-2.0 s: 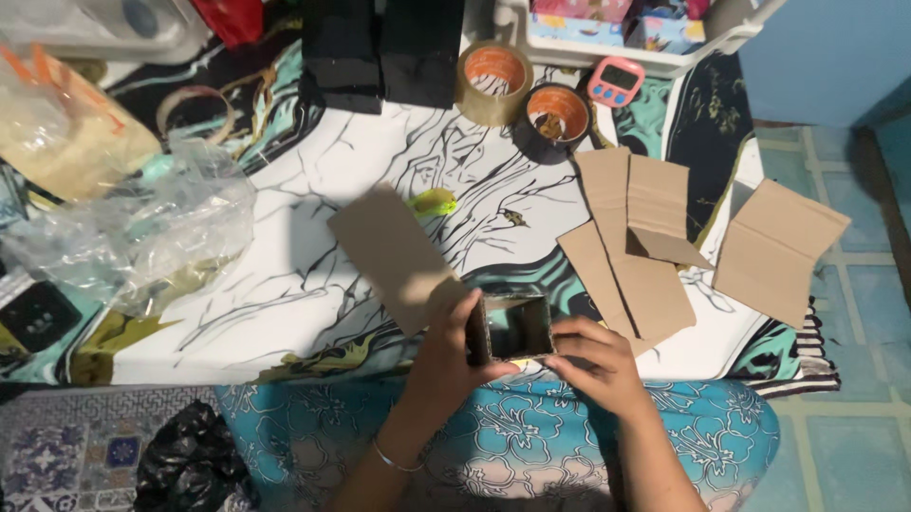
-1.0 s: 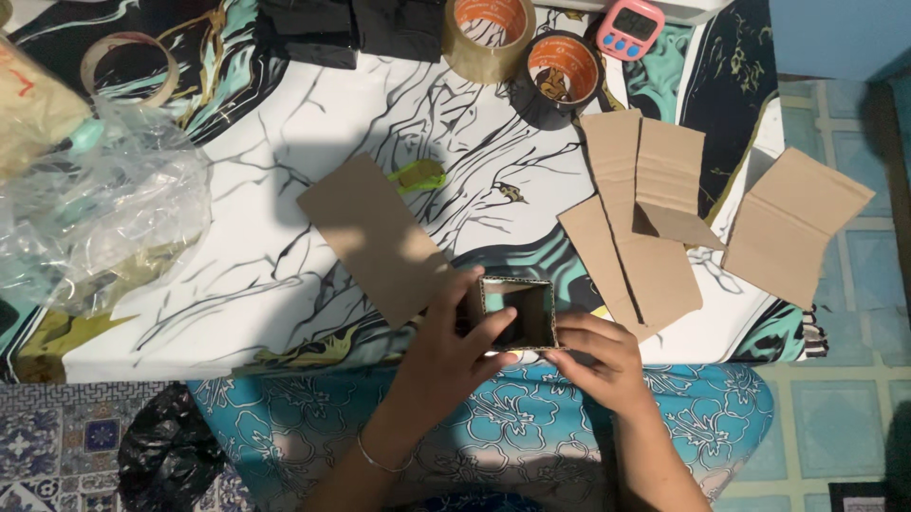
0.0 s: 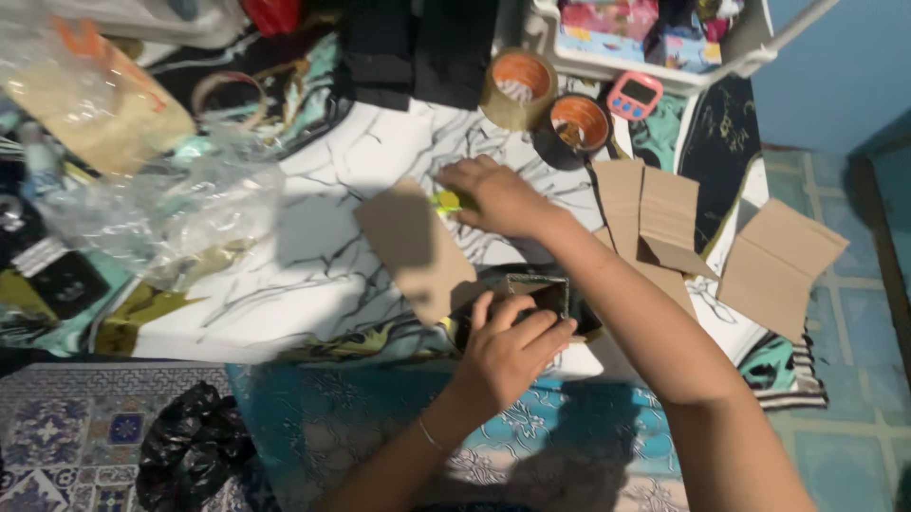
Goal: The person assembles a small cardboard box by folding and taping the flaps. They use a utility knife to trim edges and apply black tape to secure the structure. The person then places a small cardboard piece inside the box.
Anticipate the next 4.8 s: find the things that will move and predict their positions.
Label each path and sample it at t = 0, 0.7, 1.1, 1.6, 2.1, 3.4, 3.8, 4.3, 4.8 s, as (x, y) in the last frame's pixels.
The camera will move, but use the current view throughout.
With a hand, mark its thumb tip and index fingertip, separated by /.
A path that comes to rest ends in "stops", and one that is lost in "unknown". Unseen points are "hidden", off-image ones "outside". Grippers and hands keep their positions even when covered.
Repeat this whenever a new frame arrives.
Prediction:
small folded cardboard box: (534, 302) (477, 268) (472, 267) (485, 278) (480, 276) (479, 276) (474, 271) (470, 264) (468, 261)
green utility knife: (448, 202) (585, 351) (589, 357) (587, 346) (556, 367) (549, 371) (546, 361) (539, 343) (536, 345)
left hand: (563, 350)/(570, 323) (520, 301)/(517, 285) (511, 305)/(515, 288) (509, 319)/(531, 302) (509, 318)/(529, 297) (509, 316)/(525, 295) (508, 309)/(521, 287) (505, 303)/(517, 280) (501, 296)/(513, 277)
right hand: (458, 215)/(445, 173) (586, 386)/(588, 357) (590, 382)/(582, 367) (575, 375)/(575, 359) (556, 406)/(576, 364) (551, 410)/(567, 365) (547, 419)/(565, 358) (547, 409)/(564, 345) (542, 413)/(559, 346)

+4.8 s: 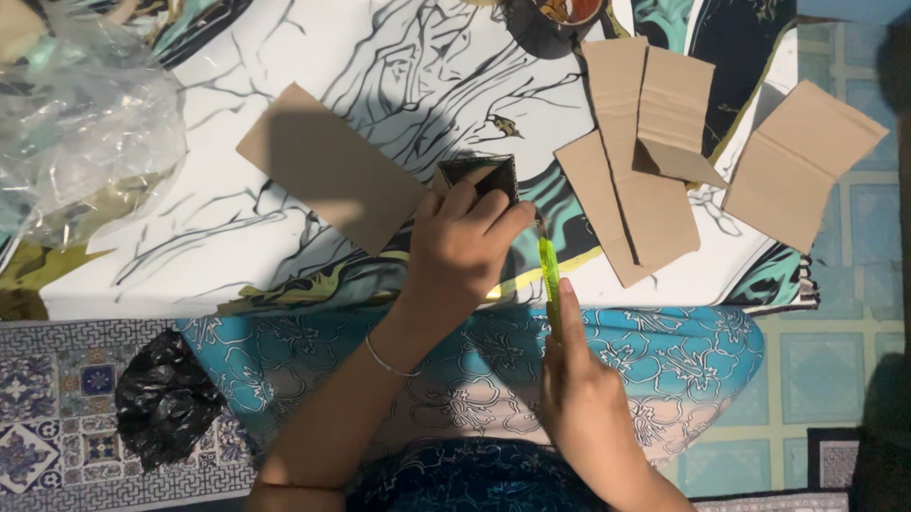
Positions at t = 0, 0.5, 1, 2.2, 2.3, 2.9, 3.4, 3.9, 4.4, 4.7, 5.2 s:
small folded cardboard box: (478, 185) (480, 178) (480, 179) (487, 187) (490, 188) (489, 184) (484, 178) (468, 170) (468, 196) (466, 195) (477, 209)
green utility knife: (549, 282) (542, 264) (542, 265) (533, 275) (532, 271) (524, 269) (522, 270) (578, 263) (591, 188) (579, 179) (576, 162)
left hand: (513, 226)/(529, 205) (511, 223)/(529, 207) (505, 225)/(527, 205) (507, 232)/(534, 214) (505, 235)/(532, 218) (510, 226)/(533, 204) (527, 218)/(526, 206) (494, 229)/(517, 191) (513, 248)/(530, 208) (510, 236)/(524, 213) (498, 258)/(526, 234)
right hand: (546, 354)/(571, 285) (537, 333)/(562, 274) (539, 340)/(564, 277) (532, 348)/(554, 284) (532, 346)/(556, 285) (525, 328)/(545, 269) (524, 332)/(541, 272) (561, 298)/(587, 237) (588, 204)/(578, 231) (580, 193)/(587, 216) (552, 223)/(600, 161)

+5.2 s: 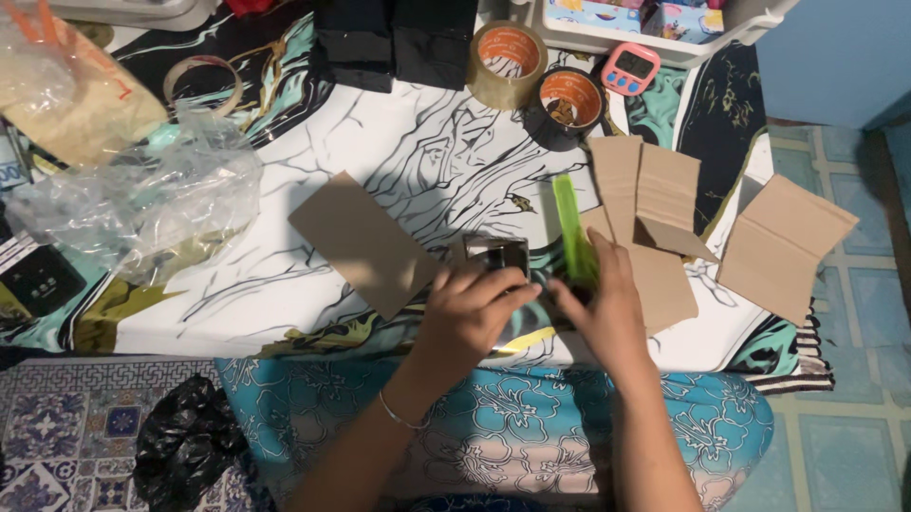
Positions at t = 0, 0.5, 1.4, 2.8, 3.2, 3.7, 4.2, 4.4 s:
small folded cardboard box: (494, 265) (511, 293) (521, 307) (472, 202) (458, 212) stops
green utility knife: (571, 230) (529, 215) stops
black tape roll: (564, 108) (564, 108) (564, 108) (575, 109) (574, 184) (577, 248) (568, 262) (560, 270)
left hand: (510, 307)/(532, 287) (494, 331)/(478, 262) (493, 329)/(493, 283) (424, 194)/(391, 158) (523, 290)/(482, 220) (555, 302)/(540, 271) (541, 292)/(540, 276) (549, 308)/(546, 295)
right hand: (554, 283)/(591, 233) (516, 331)/(522, 262) (500, 324)/(525, 269) (579, 146)/(580, 113) (585, 241)/(587, 222) (568, 297)/(570, 275) (558, 305)/(565, 282) (553, 304)/(564, 284)

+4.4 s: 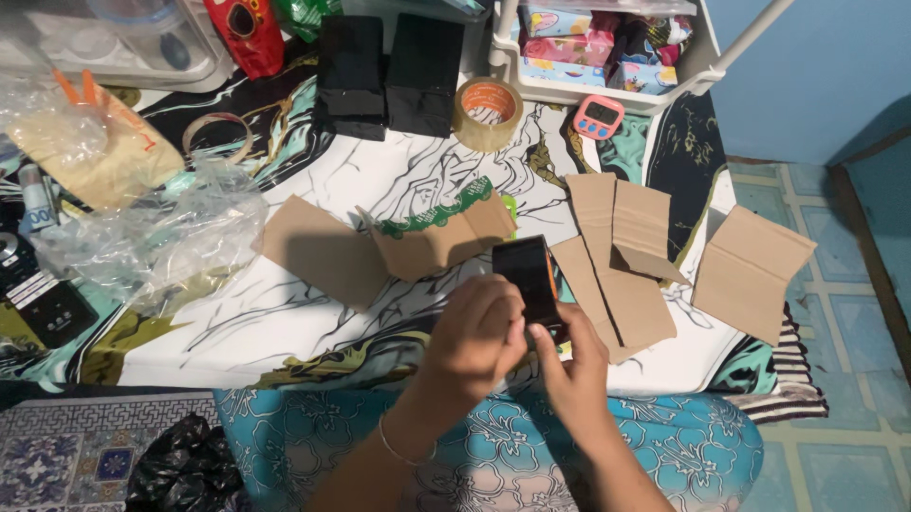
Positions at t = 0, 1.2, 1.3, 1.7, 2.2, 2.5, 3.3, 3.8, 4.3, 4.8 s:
small folded cardboard box: (438, 235) (438, 235) (438, 235) (438, 235) (438, 235) (438, 235) (438, 235) (438, 235) (438, 235) (425, 253)
green utility knife: (508, 216) (508, 216) (522, 235) (587, 265) (572, 359) (578, 335) (541, 251) stops
black tape roll: (527, 283) (500, 328) (496, 336) (492, 348) (500, 360) (497, 360) (511, 347) (551, 333) stops
short strip of black tape: hidden hidden hidden hidden hidden (525, 290) (489, 259) (479, 280) (478, 268) (515, 218)
left hand: (524, 323)/(519, 310) (495, 269)/(492, 254) (494, 264)/(489, 251) (502, 258)/(493, 258) (509, 264)/(500, 256) (513, 269)/(503, 262) (466, 265)/(470, 260) (453, 288)/(460, 282) (454, 268)/(459, 272) (418, 299)/(353, 222)
right hand: (535, 326)/(544, 307) (521, 255)/(539, 259) (506, 253)/(532, 247) (594, 298)/(592, 273) (586, 367)/(587, 331) (589, 349)/(592, 318) (507, 361)/(524, 312) (519, 325)/(529, 268) (496, 269)/(482, 256) (523, 208)/(522, 213)

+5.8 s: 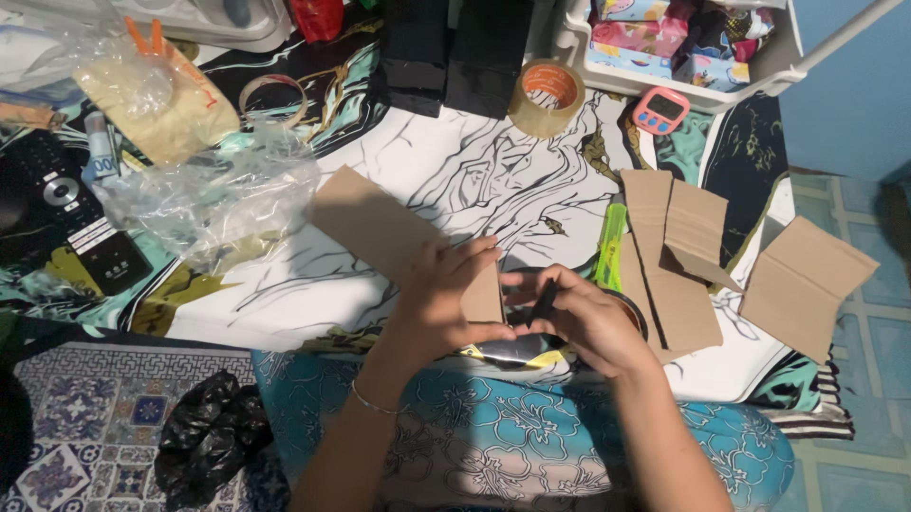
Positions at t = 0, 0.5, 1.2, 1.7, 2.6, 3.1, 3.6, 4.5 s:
small folded cardboard box: (475, 290) (476, 300) (482, 310) (485, 308) stops
short strip of black tape: (542, 302) (535, 312) (502, 303) (500, 302) (501, 303) (500, 306) (501, 302) (502, 297)
left hand: (507, 336)/(494, 255) (496, 350)/(492, 274) (513, 344)/(491, 270) (514, 342)/(491, 266) (515, 342)/(499, 284) (517, 343)/(503, 287) (513, 339)/(499, 287) (512, 334)/(496, 279)
right hand: (551, 294)/(538, 291) (547, 311)/(533, 304) (522, 289)/(513, 296) (513, 289)/(515, 300) (507, 290)/(507, 292) (510, 303)/(523, 292) (514, 315)/(513, 306) (499, 304)/(518, 315)

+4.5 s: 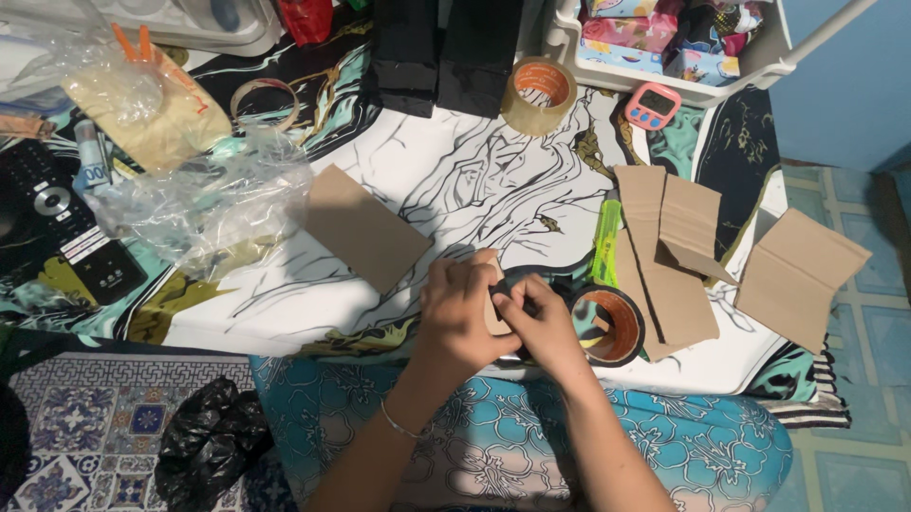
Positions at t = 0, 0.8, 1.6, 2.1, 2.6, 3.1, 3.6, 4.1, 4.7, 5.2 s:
small folded cardboard box: (491, 302) (481, 300) (500, 315) (500, 320) (499, 320) (502, 326) (493, 322) (501, 329) (489, 323) (498, 305)
left hand: (512, 331)/(495, 276) (487, 339)/(441, 260) (481, 356)/(462, 284) (473, 349)/(470, 312) (478, 351)/(472, 348) (476, 359)/(466, 299) (472, 355)/(455, 291) (480, 357)/(492, 343) (497, 359)/(471, 304) (501, 378)/(446, 277)
right hand: (500, 301)/(519, 312) (501, 334)/(514, 318) (506, 351)/(533, 280) (512, 349)/(537, 283) (515, 352)/(532, 287) (519, 356)/(535, 293) (520, 363)/(528, 293) (522, 352)/(529, 293) (514, 350)/(519, 310) (518, 350)/(535, 307)

